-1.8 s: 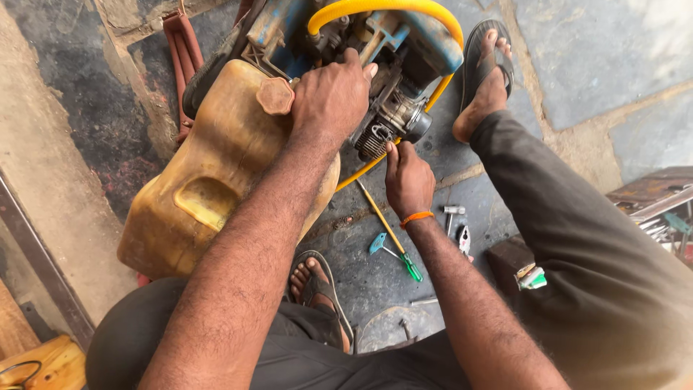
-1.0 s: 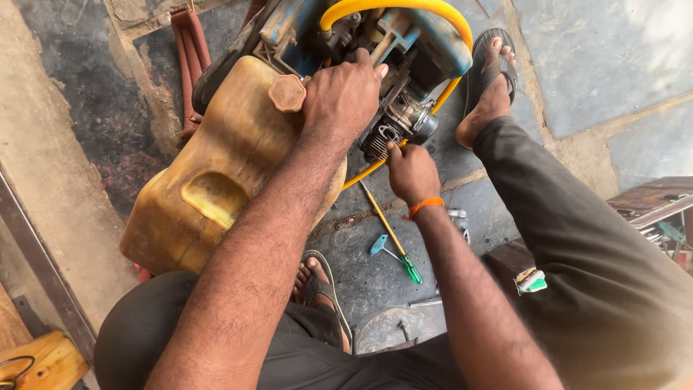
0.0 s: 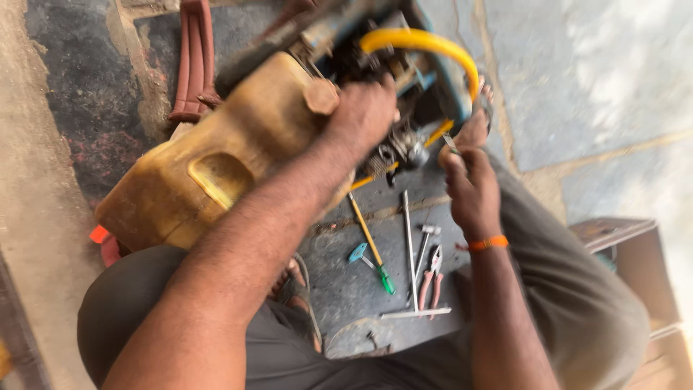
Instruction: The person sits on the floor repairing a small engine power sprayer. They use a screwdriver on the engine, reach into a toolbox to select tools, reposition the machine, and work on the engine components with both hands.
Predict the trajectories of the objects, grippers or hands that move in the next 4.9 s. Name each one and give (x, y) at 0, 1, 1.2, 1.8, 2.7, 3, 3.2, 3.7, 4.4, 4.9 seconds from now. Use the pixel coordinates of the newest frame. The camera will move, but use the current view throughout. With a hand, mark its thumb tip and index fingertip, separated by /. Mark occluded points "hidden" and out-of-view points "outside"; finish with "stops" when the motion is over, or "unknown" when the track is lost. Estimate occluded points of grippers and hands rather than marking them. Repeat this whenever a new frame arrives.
engine power sprayer with yellow tank: (303, 135) (259, 128) (275, 94) (354, 68) (311, 94) stops
small green-handled screwdriver: (455, 152) outside (463, 31) (517, 113) hidden hidden hidden hidden hidden hidden
left hand: (398, 114)/(385, 77) (214, 166)/(233, 175) (196, 93)/(210, 111) outside (303, 158)/(320, 168) (311, 160)/(322, 171) (313, 161)/(324, 170) (311, 163)/(322, 172) stops
right hand: (453, 156)/(453, 157) outside (457, 31)/(467, 30) (511, 113)/(520, 116) (351, 146)/(360, 134) (354, 141)/(371, 132) (354, 141)/(372, 138) (347, 141)/(368, 124) (344, 138)/(376, 120) (343, 144)/(368, 138)

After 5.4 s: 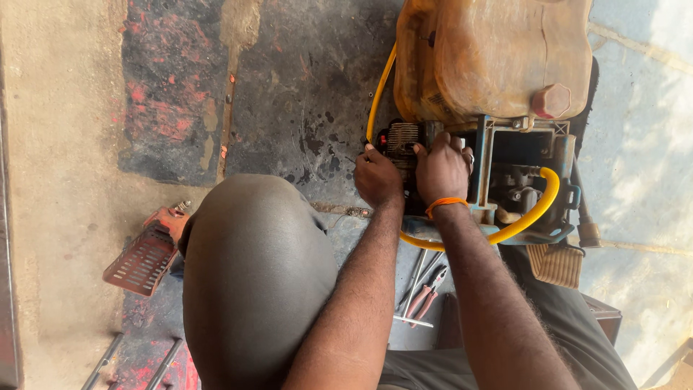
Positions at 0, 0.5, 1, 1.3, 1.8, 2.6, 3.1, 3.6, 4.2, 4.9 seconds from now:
engine power sprayer with yellow tank: (489, 102) (491, 100) (496, 102) (493, 114) (492, 133) (492, 133) (492, 133) (492, 133) (492, 133) (483, 126)
small green-handled screwdriver: hidden hidden hidden (437, 209) hidden hidden hidden (367, 212) (436, 191) (430, 188)
left hand: (368, 145)/(373, 157) (368, 144)/(371, 156) (376, 152)/(372, 158) (392, 177)/(392, 182) (370, 167)/(381, 184) (359, 190)/(349, 196) (343, 189)/(334, 193) (357, 191)/(346, 199) (370, 161)/(366, 172) (416, 148)/(403, 157)
right hand: (415, 147)/(439, 143) (418, 139)/(450, 139) (424, 132)/(421, 157) (434, 188)/(439, 199) (380, 225)/(380, 218) (370, 211)/(385, 206) (368, 200)/(373, 201) (360, 233)/(369, 212) (423, 203)/(420, 196) (431, 188)/(432, 186)

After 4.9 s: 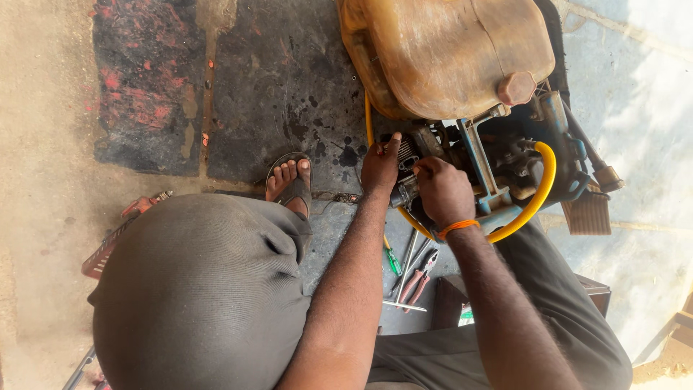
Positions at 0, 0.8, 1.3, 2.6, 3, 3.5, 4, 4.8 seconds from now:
small green-handled screwdriver: (417, 169) (411, 168) hidden (405, 168) (395, 181) (381, 199) hidden hidden
left hand: (401, 130)/(390, 142) (397, 133)/(383, 143) (397, 130)/(384, 141) (390, 135)/(379, 145) (385, 134)/(376, 145) (357, 155)/(358, 178) (344, 128)/(360, 121) (203, 232)/(205, 227)
right hand: (418, 169)/(419, 167) (409, 169)/(421, 186) (405, 170)/(415, 182) (403, 169)/(404, 180) (384, 216)/(388, 212) (379, 208)/(378, 209) (535, 294)/(533, 270) (592, 299)/(596, 283)

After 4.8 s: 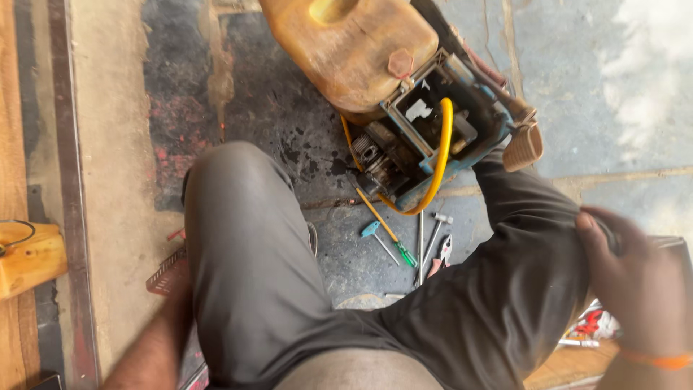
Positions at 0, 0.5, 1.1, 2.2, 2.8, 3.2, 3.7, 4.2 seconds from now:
engine power sprayer with yellow tank: (384, 81) (381, 81) (390, 86) (389, 82) (388, 81) (397, 81) (393, 86) (400, 83)
small green-handled screwdriver: hidden (344, 144) (358, 164) hidden (363, 160) stops
left hand: (232, 253)/(235, 250) (342, 146)/(341, 141) (355, 166)/(351, 167) (356, 177)/(352, 177) (355, 165)/(354, 168) (364, 158)/(360, 163) stops
right hand: (580, 219)/(592, 208) (458, 109)/(477, 50) (467, 116)/(483, 70) (464, 113)/(475, 57) (467, 107)/(484, 64) (477, 108)/(493, 68) stops

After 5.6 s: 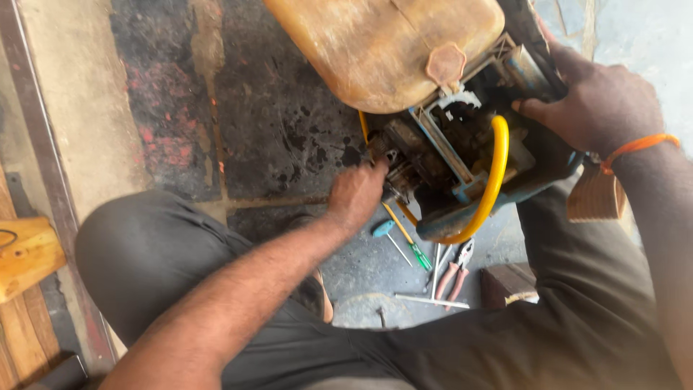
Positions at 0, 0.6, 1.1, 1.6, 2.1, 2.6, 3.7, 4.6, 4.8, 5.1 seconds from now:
engine power sprayer with yellow tank: (424, 85) (434, 83) (437, 86) (433, 83) (435, 85) (419, 88) (407, 80) (418, 82) (418, 81) (411, 85)
left hand: (373, 175)/(376, 168) (381, 162)/(376, 165) (378, 166)/(377, 169) (378, 162)/(373, 164) (373, 159)/(368, 162) (381, 174)/(378, 174) (362, 156)/(360, 152) (365, 160)/(363, 163) (376, 158)/(371, 159) (381, 163)/(375, 164)
right hand: (521, 111)/(555, 53) (525, 112)/(559, 45) (522, 114)/(558, 43) (527, 110)/(560, 46) (527, 112)/(560, 49) (513, 115)/(544, 48) (509, 103)/(537, 31) (516, 108)/(551, 46) (515, 107)/(547, 43) (516, 109)/(542, 36)

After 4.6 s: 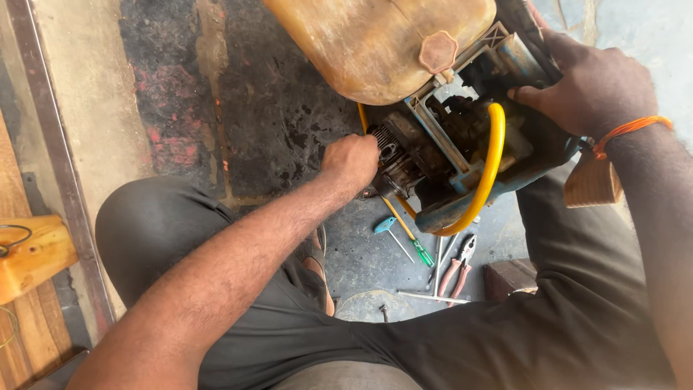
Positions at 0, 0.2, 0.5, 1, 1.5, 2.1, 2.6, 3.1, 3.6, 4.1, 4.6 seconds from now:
engine power sprayer with yellow tank: (418, 78) (418, 77) (411, 81) (417, 73) (412, 78) (418, 77) (417, 77) (405, 80) (414, 74) (417, 73) (437, 64)
small green-handled screwdriver: hidden hidden hidden hidden hidden hidden hidden hidden (358, 144) (408, 119) (407, 157)
left hand: (367, 157)/(364, 159) (377, 155)/(373, 156) (383, 160)/(377, 161) (367, 157)/(363, 158) (371, 160)/(370, 154) (388, 161)/(385, 158) (374, 156)/(372, 156) (372, 159)/(367, 162) (357, 143)/(348, 152) (411, 100)/(426, 103) (385, 86)/(388, 104)
right hand: (515, 100)/(549, 37) (514, 99)/(544, 34) (514, 100)/(539, 27) (514, 95)/(547, 35) (509, 100)/(540, 47) (509, 100)/(543, 42) (518, 98)/(541, 35) (507, 105)/(531, 34) (501, 93)/(540, 44) (407, 155)/(425, 110) (402, 155)/(418, 154)

